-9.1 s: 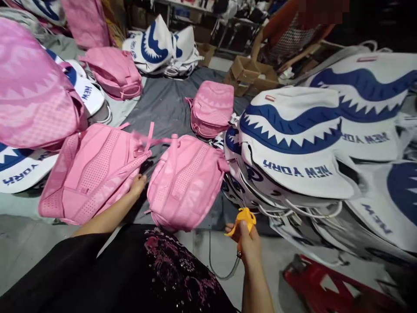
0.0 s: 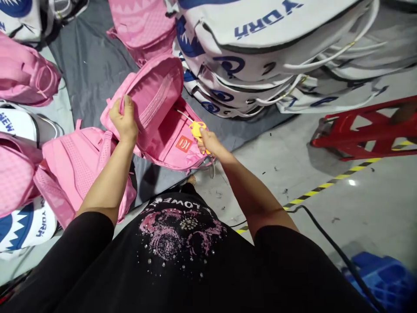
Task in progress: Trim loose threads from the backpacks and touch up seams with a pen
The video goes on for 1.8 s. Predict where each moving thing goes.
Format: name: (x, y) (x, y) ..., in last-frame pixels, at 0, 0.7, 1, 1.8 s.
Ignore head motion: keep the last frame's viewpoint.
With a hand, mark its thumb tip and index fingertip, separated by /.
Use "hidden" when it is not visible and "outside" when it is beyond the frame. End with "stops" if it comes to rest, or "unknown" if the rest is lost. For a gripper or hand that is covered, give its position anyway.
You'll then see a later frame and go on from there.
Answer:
yellow corded thread-trimming tool: (198, 131) (196, 126) (170, 136) (180, 132)
left hand: (129, 100)/(125, 112) (131, 96)/(133, 115) (134, 99)/(133, 117) (124, 101)/(121, 101)
right hand: (197, 123)/(197, 136) (197, 118)/(197, 133) (170, 133)/(178, 141) (183, 136)/(189, 134)

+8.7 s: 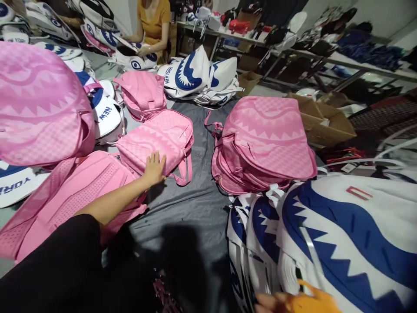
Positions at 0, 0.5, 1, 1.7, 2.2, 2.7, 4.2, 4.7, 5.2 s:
yellow corded thread-trimming tool: hidden hidden outside outside outside outside (239, 312) outside outside
small pink shark backpack: (158, 141) (160, 147) (146, 233) (157, 257) (151, 271) (151, 267) (156, 258) (159, 258) (159, 261)
left hand: (166, 177)/(169, 154) (162, 152)/(159, 152) (163, 138)/(158, 135) (142, 279)/(138, 243) (105, 289)/(109, 260) (100, 270)/(113, 279) outside/(161, 311) (150, 309)/(157, 282) (104, 267)/(108, 269)

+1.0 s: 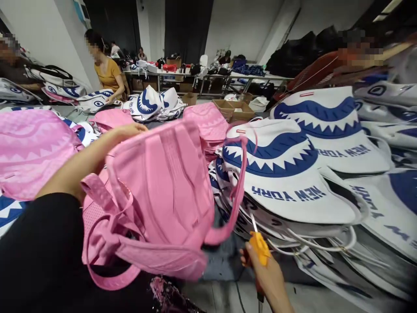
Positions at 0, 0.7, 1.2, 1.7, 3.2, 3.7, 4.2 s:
yellow corded thread-trimming tool: (259, 248) outside (211, 290) (225, 222) (223, 214) (225, 257) (229, 312)
small pink shark backpack: (156, 196) (170, 223) (169, 228) (168, 224) (170, 222) stops
left hand: (149, 135)/(145, 135) (165, 244)/(153, 221) (141, 253)/(135, 240) (133, 240)/(144, 251) (191, 287)/(186, 254) (178, 255)/(176, 239) (134, 245)/(137, 245)
right hand: (244, 244)/(244, 242) (225, 310)/outside (217, 271)/(221, 264) (225, 226)/(217, 233) (223, 221)/(233, 220) unknown

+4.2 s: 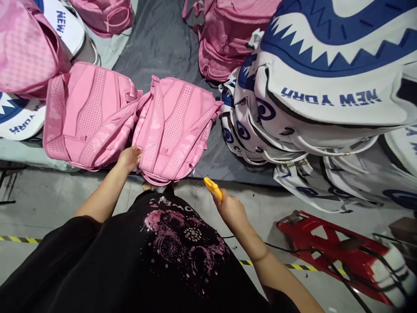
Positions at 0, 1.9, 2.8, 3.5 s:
yellow corded thread-trimming tool: (212, 187) (176, 203) hidden (216, 200)
small pink shark backpack: (175, 129) (174, 121) (177, 122) (180, 116)
left hand: (137, 145)/(141, 145) (142, 129)/(162, 138) (142, 129)/(161, 138) (168, 157)/(178, 143)
right hand: (214, 193)/(218, 197) (174, 211)/(176, 214) unknown

